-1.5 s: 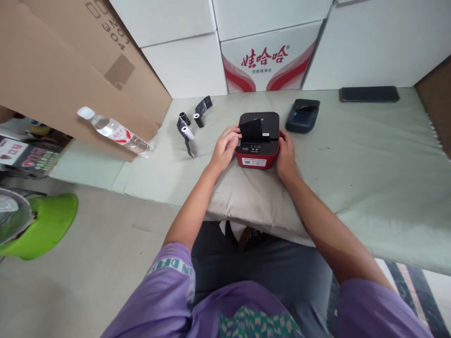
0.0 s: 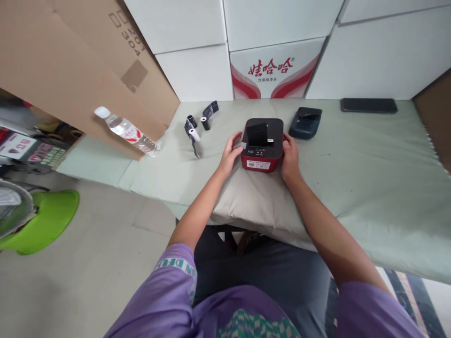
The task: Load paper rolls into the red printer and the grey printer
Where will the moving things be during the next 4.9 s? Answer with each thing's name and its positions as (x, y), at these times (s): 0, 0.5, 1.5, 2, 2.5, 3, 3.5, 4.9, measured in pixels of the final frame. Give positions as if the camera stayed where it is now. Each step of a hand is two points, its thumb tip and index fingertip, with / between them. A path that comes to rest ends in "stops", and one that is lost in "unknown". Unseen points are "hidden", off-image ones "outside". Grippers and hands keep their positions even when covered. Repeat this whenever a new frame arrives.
red printer with black lid: (262, 146) (262, 145) (264, 110) stops
small dark grey printer: (305, 123) (305, 123) (305, 123) (305, 123) (306, 127) (264, 152) (264, 157) (262, 158)
left hand: (243, 146)/(242, 132) (243, 144)/(246, 134) (252, 104)/(261, 104) (237, 125)/(239, 127) (249, 134)/(250, 132) (256, 136)/(260, 136) (253, 143)/(260, 139) (251, 154)/(262, 141)
right hand: (284, 140)/(280, 133) (284, 139)/(280, 134) (264, 109)/(272, 96) (300, 119)/(329, 103) (288, 143)/(319, 121) (246, 166)/(276, 138) (262, 178)/(278, 142) (259, 179)/(273, 137)

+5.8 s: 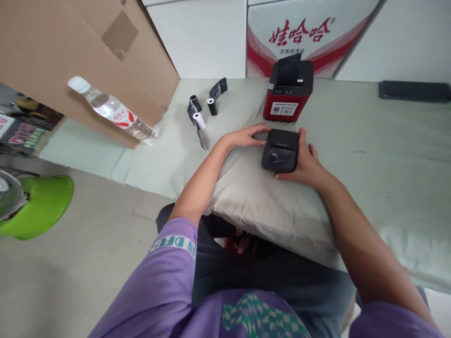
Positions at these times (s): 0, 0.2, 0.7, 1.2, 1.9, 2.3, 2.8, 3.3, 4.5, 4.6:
black paper roll with long tail: hidden hidden hidden (281, 142) (281, 142) (281, 143) (282, 138) (282, 138) (223, 109) (221, 113)
left hand: (267, 147)/(274, 133) (267, 144)/(275, 133) (274, 132)/(266, 135) (276, 125)/(274, 130) (275, 135)/(277, 135) (272, 143)/(280, 139) (273, 132)/(282, 133) (275, 138)/(282, 137) (224, 107)/(223, 101) (219, 116)/(222, 109)

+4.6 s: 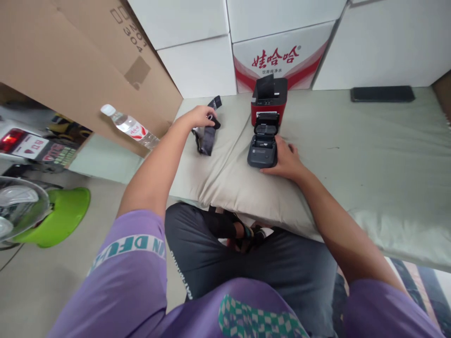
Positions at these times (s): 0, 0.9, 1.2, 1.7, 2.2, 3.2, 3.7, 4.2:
small dark grey printer: (263, 149) (263, 150) (263, 150) (262, 153) (261, 153) (262, 152) (263, 152) (309, 122)
black paper roll with printed tail: (208, 117) (206, 111) (213, 103) (267, 138) (266, 142) hidden hidden hidden
left hand: (214, 126)/(216, 120) (214, 111)/(210, 107) (209, 73)/(221, 80) (268, 146)/(278, 139) (265, 145)/(267, 142) (254, 146)/(256, 140) (243, 132)/(256, 134) (244, 130)/(253, 134)
right hand: (261, 170)/(270, 133) (261, 170)/(271, 135) (261, 170)/(271, 134) (262, 170)/(270, 133) (260, 170)/(270, 134) (281, 133)/(274, 121) (279, 140)/(272, 126) (286, 139)/(282, 128)

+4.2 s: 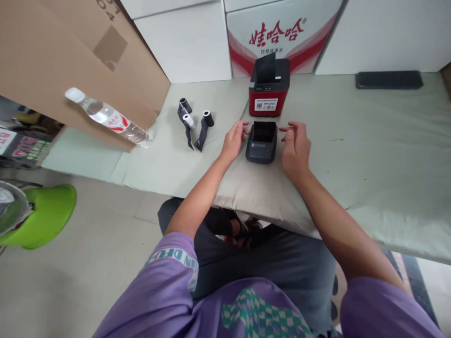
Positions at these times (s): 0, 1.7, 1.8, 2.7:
red printer with black lid: (269, 89) (270, 89) (269, 87) (270, 120)
right hand: (290, 130)/(284, 118) (265, 106)/(284, 85) (265, 104)/(282, 86) (289, 127)/(293, 117)

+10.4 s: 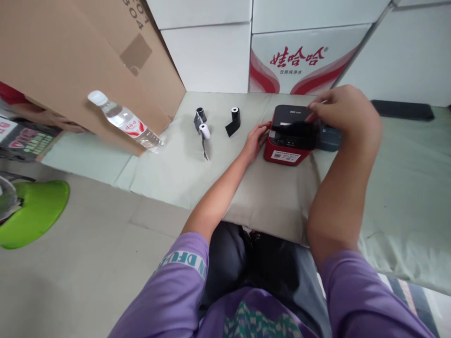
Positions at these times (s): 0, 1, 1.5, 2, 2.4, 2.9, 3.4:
red printer with black lid: (290, 137) (290, 136) (290, 136) (283, 96) (287, 102) stops
left hand: (266, 126)/(270, 125) (265, 122)/(269, 125) (284, 137)/(272, 125) unknown
right hand: (314, 110)/(307, 116) (316, 103)/(311, 116) (302, 113)/(306, 124) (311, 84)/(301, 89) (291, 111)/(301, 93) (338, 88)/(347, 64) (313, 135)/(354, 111)

